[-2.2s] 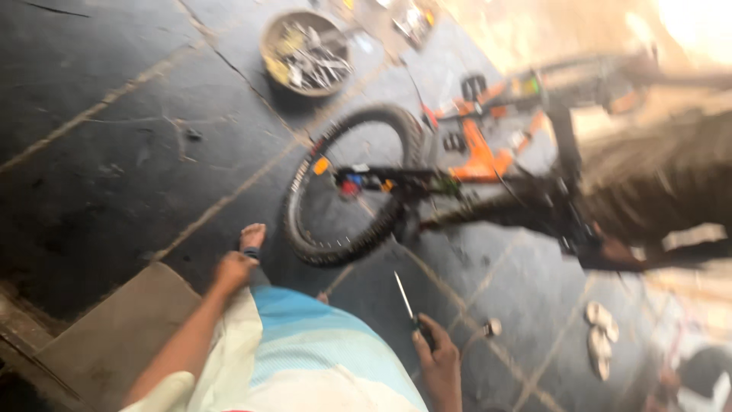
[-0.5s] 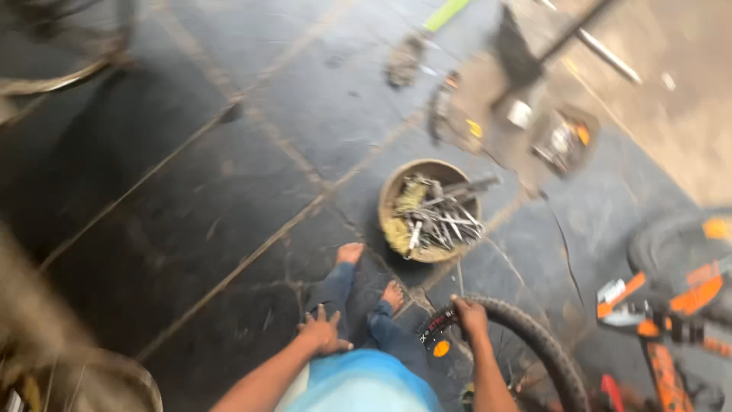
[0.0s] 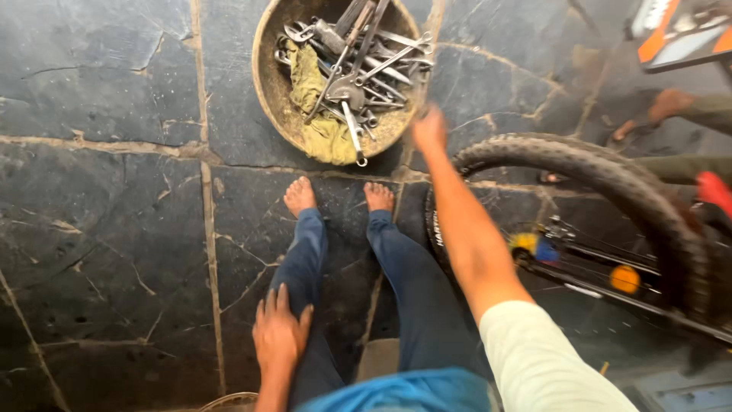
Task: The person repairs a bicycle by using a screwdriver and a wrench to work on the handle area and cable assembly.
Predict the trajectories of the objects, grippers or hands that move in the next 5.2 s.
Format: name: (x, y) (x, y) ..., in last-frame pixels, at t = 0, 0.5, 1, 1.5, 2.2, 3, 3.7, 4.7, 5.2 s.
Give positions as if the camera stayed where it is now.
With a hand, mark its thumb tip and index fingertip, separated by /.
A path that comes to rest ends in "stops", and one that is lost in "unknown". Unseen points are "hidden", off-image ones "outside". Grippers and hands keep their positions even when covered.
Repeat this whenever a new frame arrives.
screwdriver with dark green handle: hidden hidden (475, 232) outside outside outside outside outside outside
metal pliers: hidden hidden (445, 239) outside outside outside (722, 373) outside outside
left hand: (312, 307)/(282, 282) (312, 280)/(286, 261) (389, 282)/(366, 256) outside outside outside (705, 391)/(719, 359) outside outside
right hand: (415, 112)/(432, 102) (408, 72)/(412, 66) (461, 243)/(452, 251) outside outside outside outside outside outside

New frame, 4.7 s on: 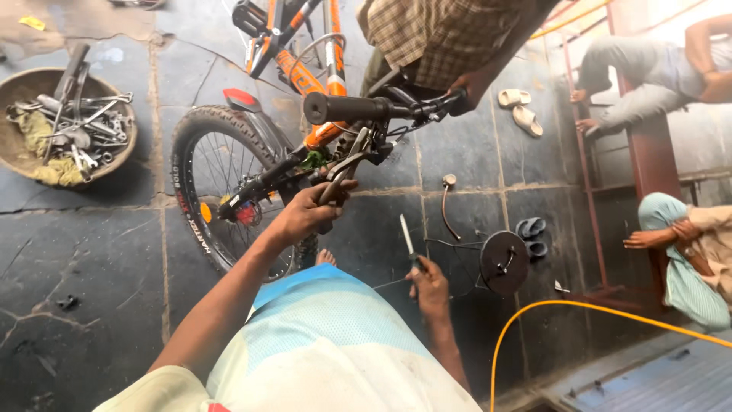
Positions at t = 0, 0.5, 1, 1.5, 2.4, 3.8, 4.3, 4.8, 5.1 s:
screwdriver with dark green handle: (413, 256) (418, 246) (424, 233) (416, 188) (421, 184) (424, 177) (422, 175) (420, 169) (426, 175)
metal pliers: (341, 174) (305, 189) (305, 185) (303, 185) (308, 187) (321, 186) (320, 181) stops
left hand: (337, 212)/(353, 184) (286, 240)/(309, 217) (295, 225)/(302, 223) (296, 221)/(296, 222) (295, 229)/(309, 207) (302, 231)/(320, 188) (303, 229)/(321, 187) (300, 228)/(319, 188) (306, 225)/(321, 188)
right hand: (413, 268)/(416, 255) (417, 259)/(419, 245) (428, 252)/(432, 232) (432, 211)/(428, 178) (438, 208)/(430, 172) (450, 204)/(439, 170) (461, 205)/(432, 181) (459, 195)/(430, 174) (453, 204)/(434, 163)

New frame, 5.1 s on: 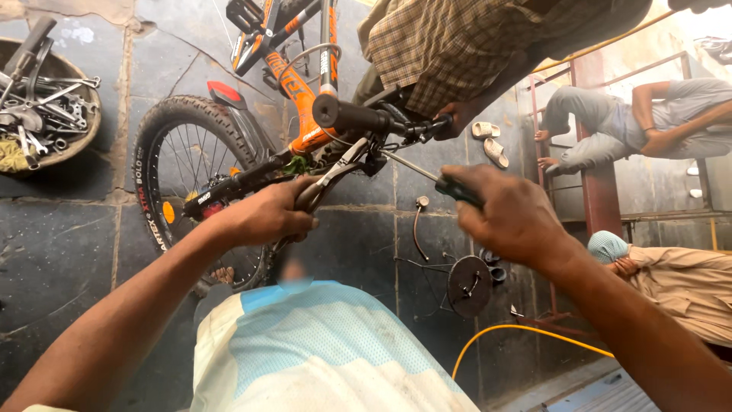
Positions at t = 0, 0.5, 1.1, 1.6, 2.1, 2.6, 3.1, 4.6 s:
screwdriver with dark green handle: (438, 181) (442, 187) (442, 185) (443, 184) (445, 184) (446, 177) (448, 180) (435, 144)
left hand: (313, 224)/(326, 187) (308, 226)/(328, 185) (316, 224)/(327, 189) (314, 231)/(333, 188) (316, 227)/(334, 184) (317, 221)/(333, 178) (320, 219)/(335, 177) (329, 206)/(328, 185)
right hand: (461, 208)/(446, 170) (455, 212)/(446, 178) (464, 211)/(454, 180) (479, 212)/(454, 183) (467, 209)/(450, 179) (471, 201)/(450, 172) (474, 197)/(455, 174) (456, 141)/(457, 135)

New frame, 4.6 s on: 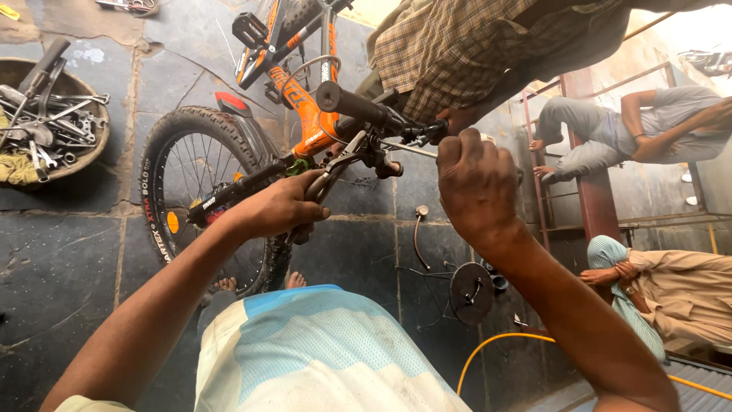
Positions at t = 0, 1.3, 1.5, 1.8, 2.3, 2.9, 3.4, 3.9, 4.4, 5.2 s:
screwdriver with dark green handle: (432, 154) (418, 168) (392, 131) (390, 131) (388, 130) (379, 123) (377, 122) (373, 129) (368, 131) (367, 129)
metal pliers: (329, 173) (333, 192) (344, 175) (344, 171) (345, 167) (345, 168) (345, 171) stops
bicycle brake lever: hidden (342, 152) (335, 149) (330, 144) (331, 141) (331, 141) (331, 143) (332, 144) (328, 144) (327, 148)
left hand: (327, 213)/(326, 192) (339, 150)/(346, 151) (347, 122)/(358, 127) (346, 114)/(357, 125) (348, 113)/(356, 119) (347, 111)/(358, 123) (348, 113)/(356, 123) (348, 114)/(358, 129) (345, 115)/(354, 128) (344, 119)/(356, 130)
right hand: (452, 152)/(454, 147) (394, 170)/(389, 165) (374, 128)/(376, 138) (374, 126)/(373, 125) (372, 122)/(374, 119) (372, 121)/(373, 118) (371, 124)/(376, 126) (372, 127)/(375, 128) (374, 131)/(374, 122) (370, 132)/(372, 130)

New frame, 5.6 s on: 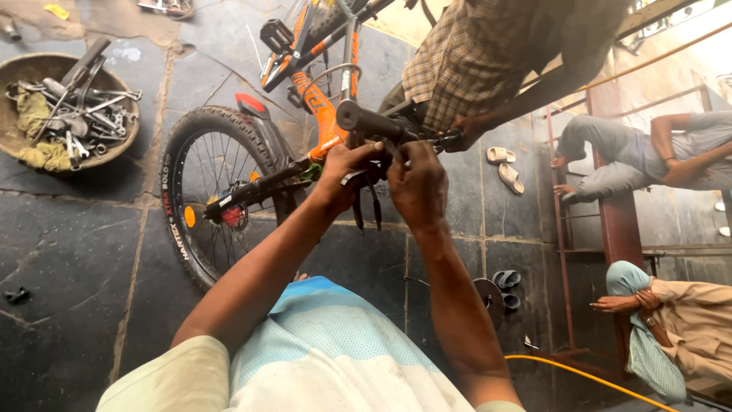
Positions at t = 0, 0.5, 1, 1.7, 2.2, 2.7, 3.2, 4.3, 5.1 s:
screwdriver with dark green handle: (396, 154) (398, 158) (400, 158) (396, 149) (398, 154) (394, 160) (406, 145) (405, 135) (406, 145)
metal pliers: (364, 192) (365, 195) (366, 195) (364, 196) (362, 196) (363, 197) (358, 199) (224, 263) (273, 239)
left hand: (376, 143)/(381, 149) (375, 142)/(380, 152) (374, 139)/(381, 151) (373, 138)/(382, 153) (371, 139)/(381, 149) (374, 142)/(381, 156) (359, 144)/(372, 158) (213, 224)/(230, 223) (289, 214)/(297, 209)
right hand: (395, 159)/(400, 157) (395, 156)/(399, 154) (392, 156)/(399, 153) (391, 151)/(397, 147) (389, 153)/(396, 148) (395, 156)/(398, 154) (390, 154)/(394, 159) (400, 139)/(405, 134) (401, 146)/(406, 144)

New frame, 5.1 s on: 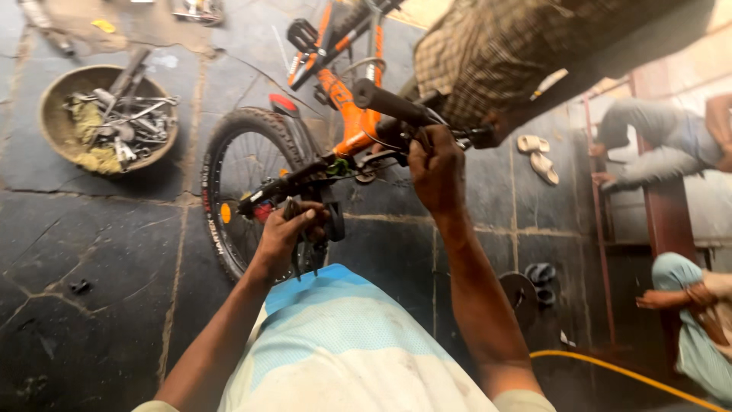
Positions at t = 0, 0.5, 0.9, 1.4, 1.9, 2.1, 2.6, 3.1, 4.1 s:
screwdriver with dark green handle: (424, 140) (429, 171) (422, 171) (424, 170) (427, 177) (425, 177) (425, 178) (417, 179) (412, 158)
metal pliers: (297, 235) (362, 187) (356, 193) (366, 153) (365, 178) (366, 188) (348, 190) (303, 151) (315, 154)
bicycle brake lever: hidden (372, 156) (378, 173) (380, 160) (389, 165) (390, 164) (380, 172) (382, 180) (348, 135)
left hand: (312, 210)/(320, 206) (383, 163)/(383, 137) (379, 191)/(377, 170) (386, 168)/(376, 159) (389, 173)/(389, 163) (394, 176)/(392, 165) (389, 175)/(387, 158) (381, 173)/(378, 168) (352, 142)/(354, 126)
right hand: (419, 141)/(424, 139) (440, 103)/(433, 112) (436, 103)/(431, 111) (438, 100)/(431, 108) (447, 106)/(438, 113) (447, 107)/(437, 114) (448, 105)/(438, 113) (444, 108)/(435, 114) (428, 81)/(420, 92)

